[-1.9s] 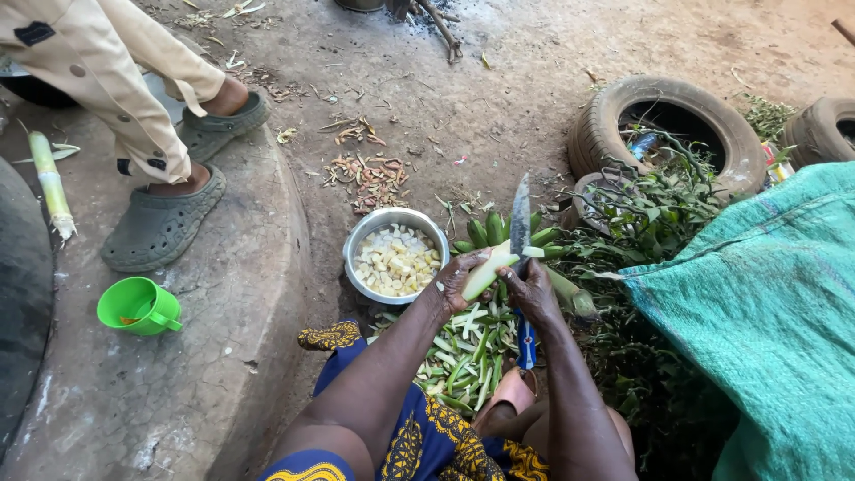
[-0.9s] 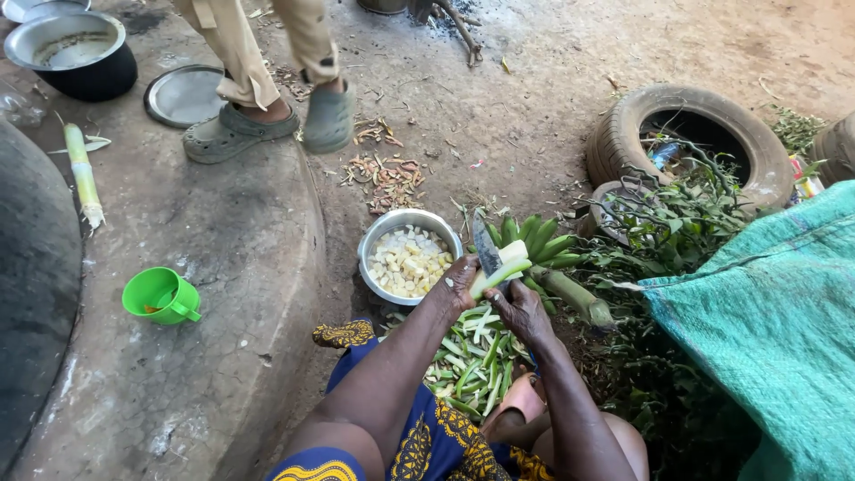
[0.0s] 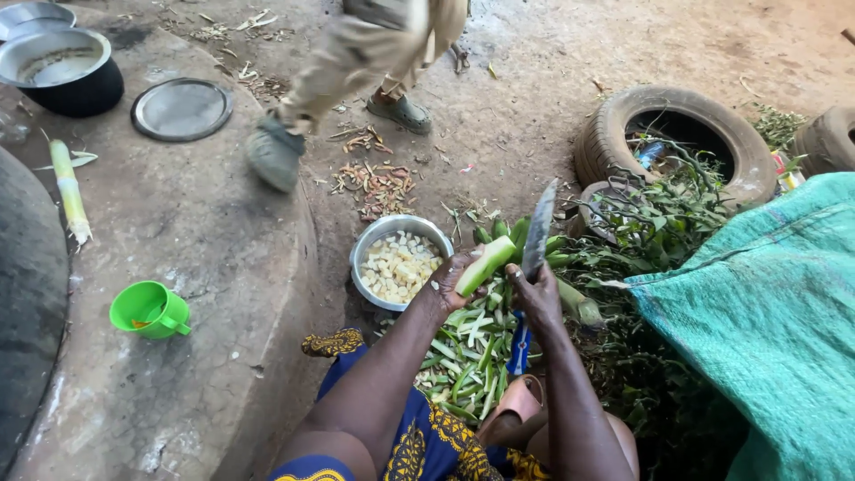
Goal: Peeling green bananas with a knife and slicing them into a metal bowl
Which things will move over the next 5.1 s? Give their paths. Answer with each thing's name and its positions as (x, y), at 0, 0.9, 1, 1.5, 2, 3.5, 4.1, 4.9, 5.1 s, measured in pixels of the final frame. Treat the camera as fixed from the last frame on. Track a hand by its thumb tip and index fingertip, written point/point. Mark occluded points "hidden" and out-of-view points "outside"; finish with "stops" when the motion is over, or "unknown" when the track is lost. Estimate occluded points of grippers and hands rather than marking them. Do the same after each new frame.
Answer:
knife with blue handle: (529, 274) (512, 278) (501, 284) (481, 286) (476, 299) (518, 278) (496, 286) (517, 280) (536, 286)
right hand: (507, 265)/(516, 275) (496, 268)/(500, 286) (481, 279)/(485, 294) (464, 294)/(484, 299) (463, 288)/(478, 309) (500, 269)/(508, 284) (479, 279)/(488, 297) (509, 267)/(505, 282) (520, 274)/(523, 266)

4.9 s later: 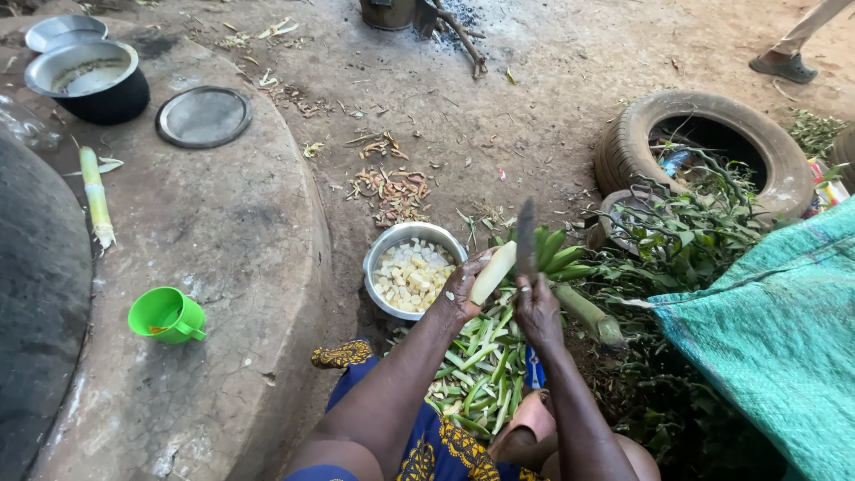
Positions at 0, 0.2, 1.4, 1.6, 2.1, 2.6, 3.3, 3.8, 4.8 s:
knife with blue handle: (529, 291) (549, 297) (529, 320) (529, 316) (548, 283) (537, 288) (515, 295) (510, 299) (526, 294)
left hand: (491, 256)/(501, 246) (495, 260)/(504, 248) (482, 257)/(487, 255) (479, 253)/(485, 254) (500, 274)/(513, 267) (498, 276)/(512, 266) (493, 267)/(499, 260) (498, 257)/(494, 261) (486, 257)/(491, 244)
right hand: (521, 278)/(517, 293) (533, 285)/(536, 277) (503, 309)/(501, 308) (517, 301)/(513, 297) (519, 284)/(541, 282) (517, 281)/(522, 287) (497, 285)/(502, 299) (477, 300)/(495, 301) (507, 278)/(509, 294)

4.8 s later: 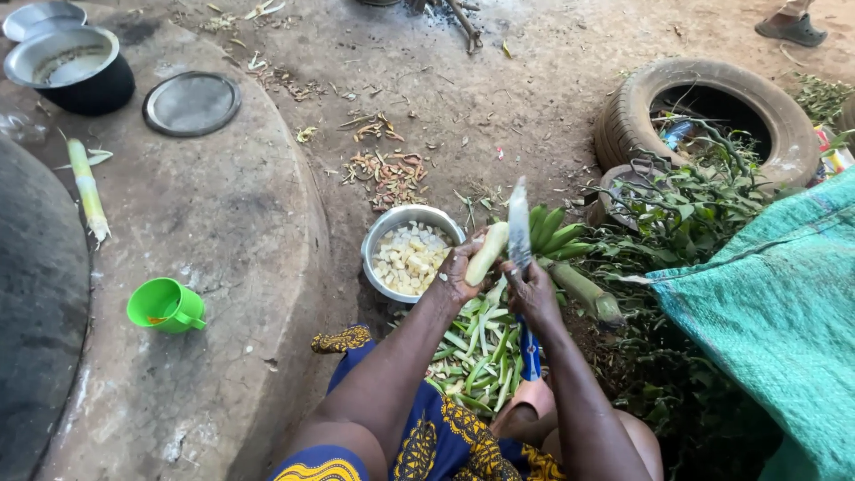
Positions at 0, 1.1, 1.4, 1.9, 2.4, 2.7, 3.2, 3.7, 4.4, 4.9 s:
knife with blue handle: (524, 277) (515, 280) (518, 277) (489, 293) (546, 265) (538, 267) (536, 263) (524, 271) (498, 285) (501, 283)
peeled green banana: (486, 254) (486, 264) (491, 266) (496, 254) (500, 268) (495, 268) (495, 261) (489, 266) (492, 250) (480, 247)
left hand: (484, 241)/(489, 227) (490, 250)/(498, 232) (496, 246)/(502, 234) (492, 244)/(501, 231) (503, 256)/(514, 241) (502, 254)/(511, 241) (494, 243)/(508, 242) (493, 247)/(501, 244) (487, 239)/(491, 239) (478, 238)/(482, 223)
right hand: (505, 261)/(507, 278) (511, 256)/(494, 293) (493, 274)/(508, 282) (478, 284)/(492, 314) (517, 261)/(536, 263) (515, 256)/(523, 276) (514, 265)/(526, 263) (501, 265)/(514, 285) (480, 281)/(496, 297) (497, 266)/(498, 303)

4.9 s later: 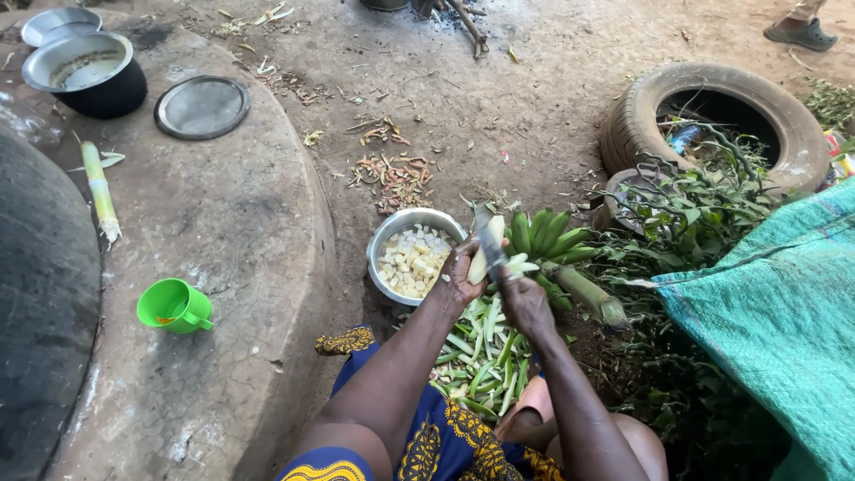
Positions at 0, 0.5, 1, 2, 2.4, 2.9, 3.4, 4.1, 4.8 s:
knife with blue handle: (505, 286) (527, 277) (519, 281) (533, 276) (529, 277) (553, 277) (541, 270) (509, 289) (483, 301)
peeled green banana: (485, 250) (496, 265) (495, 263) (496, 259) (492, 275) (489, 257) (498, 268) (497, 266) (487, 251)
left hand: (483, 241)/(487, 226) (502, 247)/(510, 233) (498, 250)/(506, 236) (496, 245)/(502, 228) (507, 250)/(511, 236) (491, 240)/(494, 235) (501, 259)/(508, 248) (504, 260)/(505, 249) (493, 254)/(490, 227)
right hand: (502, 269)/(503, 306) (497, 282)/(515, 291) (495, 277)/(510, 298) (530, 254)/(520, 284) (514, 257)/(516, 292) (544, 275)/(558, 254) (503, 272)/(528, 265) (487, 277)/(500, 289) (470, 283)/(472, 299)

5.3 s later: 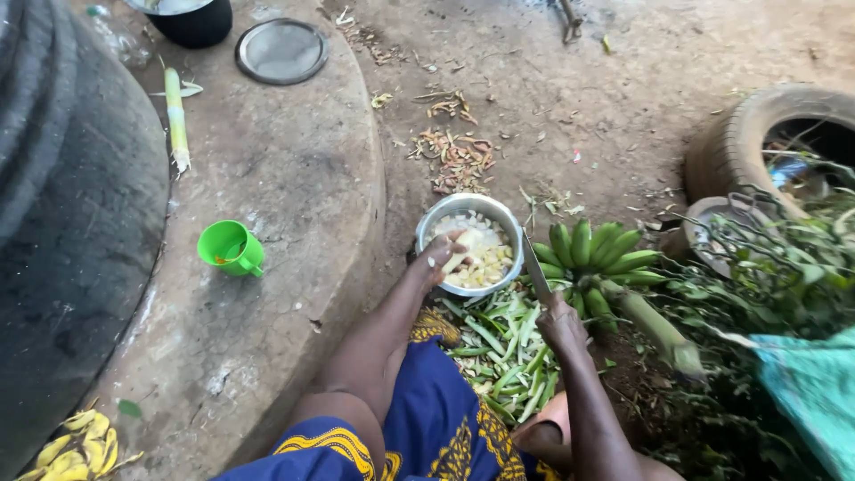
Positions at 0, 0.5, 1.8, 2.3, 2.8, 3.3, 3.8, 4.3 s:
knife with blue handle: (548, 302) (483, 273) (473, 289) (466, 299) (462, 302) (462, 303) (455, 296) (474, 303)
peeled green banana: (464, 250) (445, 261) (440, 268) (434, 277) (437, 277) (437, 274) hidden hidden
left hand: (465, 248)/(465, 231) (450, 251)/(455, 241) (447, 262)/(448, 250) (438, 276)/(445, 259) (433, 277)/(446, 257) (431, 277)/(442, 252) (467, 275)/(462, 274) (501, 282)/(509, 288)
right hand: (546, 309)/(551, 306) (483, 281)/(485, 271) (471, 292)/(472, 282) (468, 306)/(464, 294) (463, 308)/(459, 294) (456, 315)/(457, 295) (452, 302)/(457, 281) (608, 306)/(612, 285)

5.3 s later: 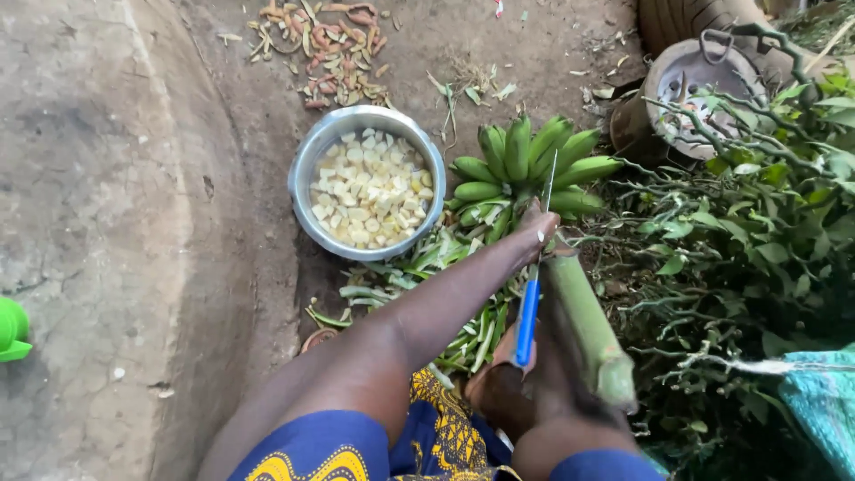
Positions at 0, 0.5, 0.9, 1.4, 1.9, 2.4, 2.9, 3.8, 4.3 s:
knife with blue handle: (538, 254) (482, 251) (483, 268) (469, 271) (473, 264) (484, 276) (448, 267) (461, 256) (513, 269)
bunch of green bananas on a stalk: (532, 194) (509, 195) (509, 203) (508, 206) (510, 200) (515, 207) (502, 210) (505, 211) (524, 208)
single green banana: hidden (527, 225) (532, 228) (417, 341) (417, 341) (417, 341) (417, 341) hidden hidden
left hand: (554, 223)/(537, 203) (512, 226)/(507, 202) (517, 247)/(514, 219) (495, 259)/(499, 225) (505, 256)/(508, 218) (510, 261)/(510, 232) (478, 264)/(488, 248) (474, 268)/(487, 243) (544, 247)/(537, 226)
right hand: (583, 204)/(584, 203) (539, 234)/(539, 228) (522, 242)/(550, 249) (527, 230)/(556, 216) (518, 264)/(542, 252) (514, 270)/(491, 285) (539, 233)/(549, 230) (537, 239)/(553, 223) (460, 267)/(479, 269)

